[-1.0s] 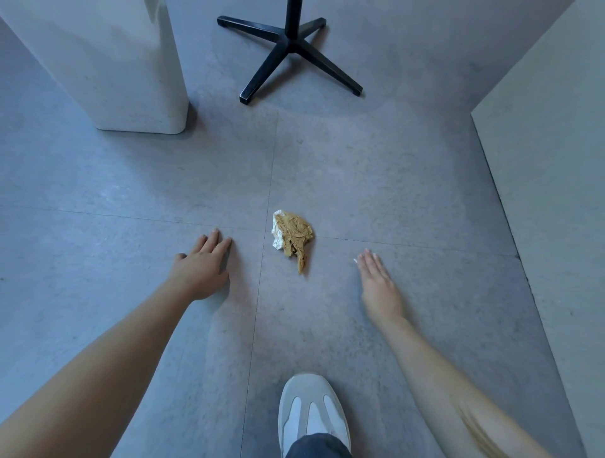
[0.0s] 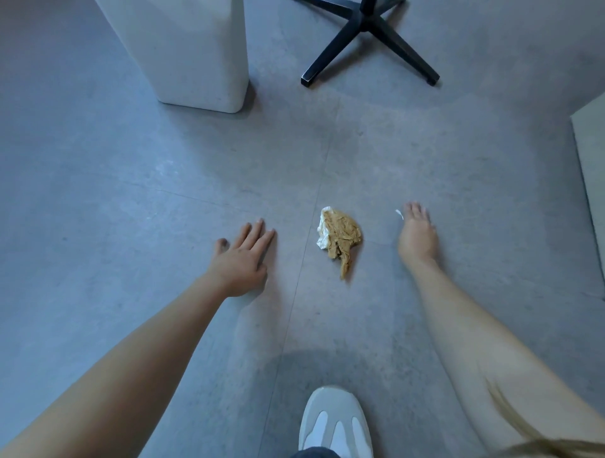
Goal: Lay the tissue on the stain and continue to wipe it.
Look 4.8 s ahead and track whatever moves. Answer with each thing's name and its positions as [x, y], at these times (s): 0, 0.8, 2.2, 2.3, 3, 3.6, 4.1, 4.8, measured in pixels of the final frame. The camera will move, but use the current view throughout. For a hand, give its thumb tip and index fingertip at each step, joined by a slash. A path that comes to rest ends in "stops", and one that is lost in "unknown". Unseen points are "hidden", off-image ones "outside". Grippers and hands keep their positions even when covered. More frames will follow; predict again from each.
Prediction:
crumpled brown-stained tissue: [339, 236] [339, 236] [345, 228] [363, 220] [352, 226] [349, 227] [321, 244] [396, 226]
small white tissue piece: [400, 214] [364, 161] hidden hidden hidden hidden hidden hidden
left hand: [264, 260]/[271, 226] [263, 255]/[263, 217] [255, 253]/[252, 217] stops
right hand: [414, 218]/[409, 203] [383, 164]/[375, 155] [357, 242]/[347, 213] [373, 236]/[367, 211] [364, 256]/[352, 238] [357, 230]/[365, 215] [345, 256]/[329, 246] [411, 240]/[408, 221]

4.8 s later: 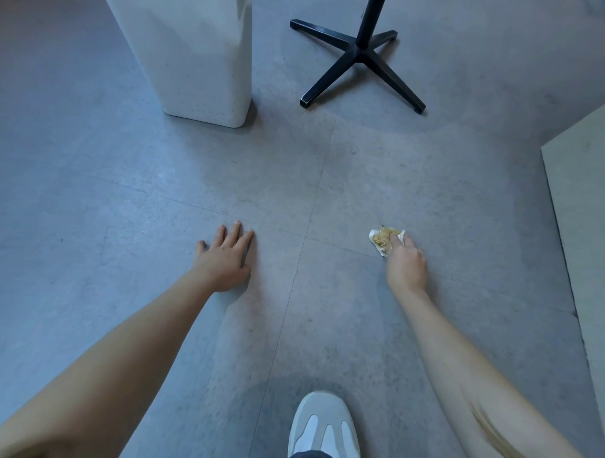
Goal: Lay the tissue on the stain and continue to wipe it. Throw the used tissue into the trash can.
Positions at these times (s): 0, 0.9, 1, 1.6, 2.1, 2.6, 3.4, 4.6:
crumpled brown-stained tissue: [386, 240] [249, 201] [239, 194] [136, 159] [112, 157] [96, 166] [204, 162] outside
left hand: [248, 260]/[249, 227] [147, 250]/[128, 220] [143, 249]/[122, 220] [135, 224]/[97, 199] [134, 223]/[91, 201] [136, 224]/[93, 200] [129, 240]/[99, 212] outside
right hand: [399, 253]/[397, 235] [268, 209]/[255, 197] [257, 194]/[243, 182] [153, 155]/[139, 144] [129, 149]/[123, 147] [121, 164]/[96, 160] [228, 169]/[212, 154] outside

